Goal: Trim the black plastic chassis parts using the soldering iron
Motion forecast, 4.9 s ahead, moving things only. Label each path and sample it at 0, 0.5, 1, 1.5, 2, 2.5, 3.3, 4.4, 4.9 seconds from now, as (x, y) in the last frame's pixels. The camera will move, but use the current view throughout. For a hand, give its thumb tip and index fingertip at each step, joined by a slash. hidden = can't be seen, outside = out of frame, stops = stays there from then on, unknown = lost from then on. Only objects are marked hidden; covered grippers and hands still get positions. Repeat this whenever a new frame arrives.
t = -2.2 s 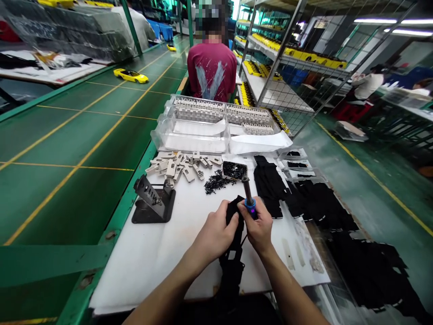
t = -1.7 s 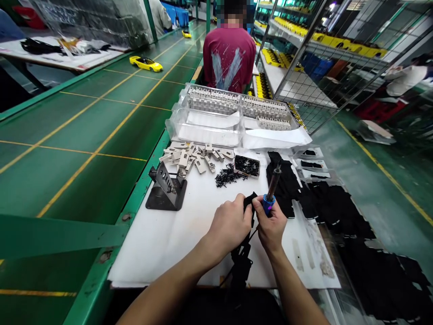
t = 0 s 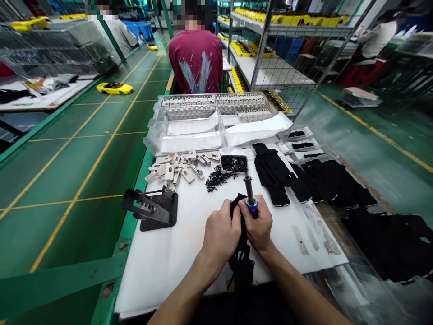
blue-handled soldering iron: (251, 201) (270, 198) (279, 199) (245, 201) (240, 204) (240, 204) (242, 206) (244, 158) (248, 153)
black plastic chassis: (242, 247) (242, 249) (236, 244) (187, 250) (188, 245) (191, 242) (193, 245) (212, 243) (211, 245)
left hand: (237, 208)/(237, 216) (235, 211)/(245, 220) (231, 208)/(233, 218) (208, 218)/(201, 233) (206, 222)/(200, 234) (206, 221)/(202, 233) (213, 232)/(205, 242) (207, 210)/(209, 213) (206, 211)/(208, 216)
right hand: (242, 203)/(242, 206) (258, 205)/(259, 208) (274, 204)/(269, 210) (245, 202)/(255, 210) (241, 204)/(250, 212) (242, 206)/(249, 213) (242, 205)/(253, 213) (241, 165)/(240, 167) (240, 160)/(240, 163)

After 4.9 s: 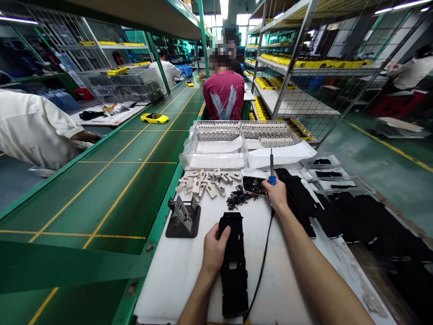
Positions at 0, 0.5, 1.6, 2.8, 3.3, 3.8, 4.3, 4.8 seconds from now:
blue-handled soldering iron: (272, 176) (278, 175) (270, 205) (264, 207) (263, 201) (266, 207) (284, 211) (261, 223)
black plastic chassis: (233, 263) (232, 263) (253, 258) (245, 252) (246, 252) (242, 247) (229, 257) (222, 263)
left hand: (230, 226)/(231, 232) (229, 228)/(231, 234) (244, 222)/(249, 214) (244, 223)/(235, 230) (243, 227)/(233, 236) (238, 219)/(231, 230) (222, 212)/(224, 223) (233, 234)/(230, 244)
right hand: (263, 182)/(263, 184) (264, 181)/(268, 185) (253, 213)/(254, 212) (247, 210)/(247, 212) (242, 212)/(254, 203) (246, 214)/(257, 217) (267, 214)/(261, 211) (261, 218)/(274, 230)

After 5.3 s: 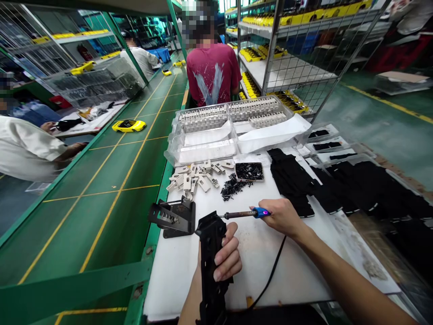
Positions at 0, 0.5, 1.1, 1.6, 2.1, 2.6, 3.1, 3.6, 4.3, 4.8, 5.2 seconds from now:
blue-handled soldering iron: (254, 213) (253, 214) (239, 184) (218, 173) (237, 180) (268, 190) (275, 195) (270, 198) (280, 202) (272, 207) (264, 206)
black plastic chassis: (211, 265) (209, 267) (221, 257) (229, 259) (235, 250) (247, 248) (253, 251) (253, 250) (255, 249) (252, 248) (251, 250)
beige plastic insert: hidden hidden hidden hidden hidden (254, 209) (259, 214) (256, 216) (255, 214) (251, 215) (246, 216)
left hand: (226, 238)/(222, 244) (226, 240)/(220, 247) (210, 217)/(217, 223) (224, 235)/(214, 231) (228, 219)/(220, 212) (232, 211)/(239, 207) (237, 212)/(244, 208) (238, 212)/(239, 200) (238, 216)/(244, 204) (236, 218)/(240, 204) unknown
right hand: (253, 208)/(268, 217) (252, 209)/(267, 218) (237, 189)/(243, 196) (218, 181)/(219, 180) unknown

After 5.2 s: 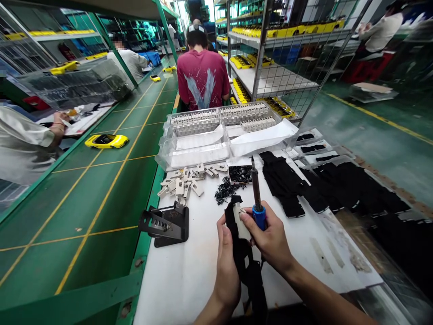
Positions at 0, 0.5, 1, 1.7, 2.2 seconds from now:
blue-handled soldering iron: (258, 209) (261, 206) (262, 208) (254, 219) (267, 215)
black plastic chassis: (247, 255) (246, 257) (246, 258) (242, 259) (239, 257)

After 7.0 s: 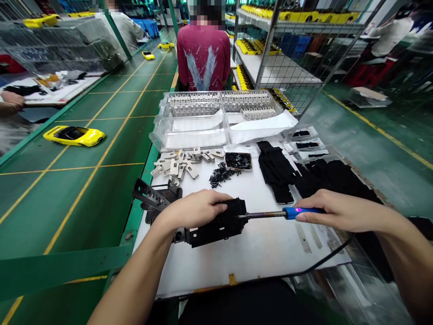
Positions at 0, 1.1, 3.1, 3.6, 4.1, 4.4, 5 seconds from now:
blue-handled soldering iron: (284, 213) (268, 217) hidden (292, 162) (318, 168) (281, 190) (219, 178)
black plastic chassis: (218, 225) (216, 225) (201, 241) (147, 270) (59, 317) outside outside
black plastic chassis: hidden hidden hidden (275, 172) (291, 185) (228, 229) (205, 241)
left hand: (229, 208)/(237, 209) (230, 207)/(239, 209) (205, 224)/(210, 212) unknown
right hand: (297, 221)/(309, 225) (280, 224)/(291, 230) unknown

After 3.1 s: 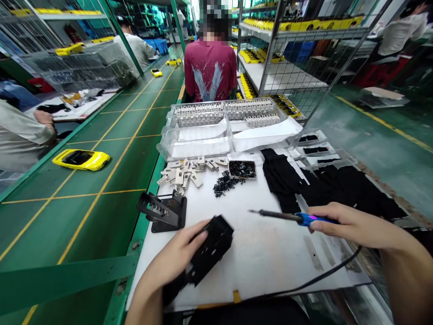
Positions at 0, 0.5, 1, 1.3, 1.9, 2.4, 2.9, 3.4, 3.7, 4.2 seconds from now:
blue-handled soldering iron: hidden (298, 170) (323, 180) (286, 203) (223, 187) (253, 185) (243, 197) (252, 200) (257, 202) (256, 204)
black plastic chassis: (204, 255) (151, 283) outside outside outside hidden hidden hidden hidden hidden
black plastic chassis: hidden (280, 181) (295, 198) (231, 242) (208, 254) (224, 244) (237, 250) (240, 250) stops

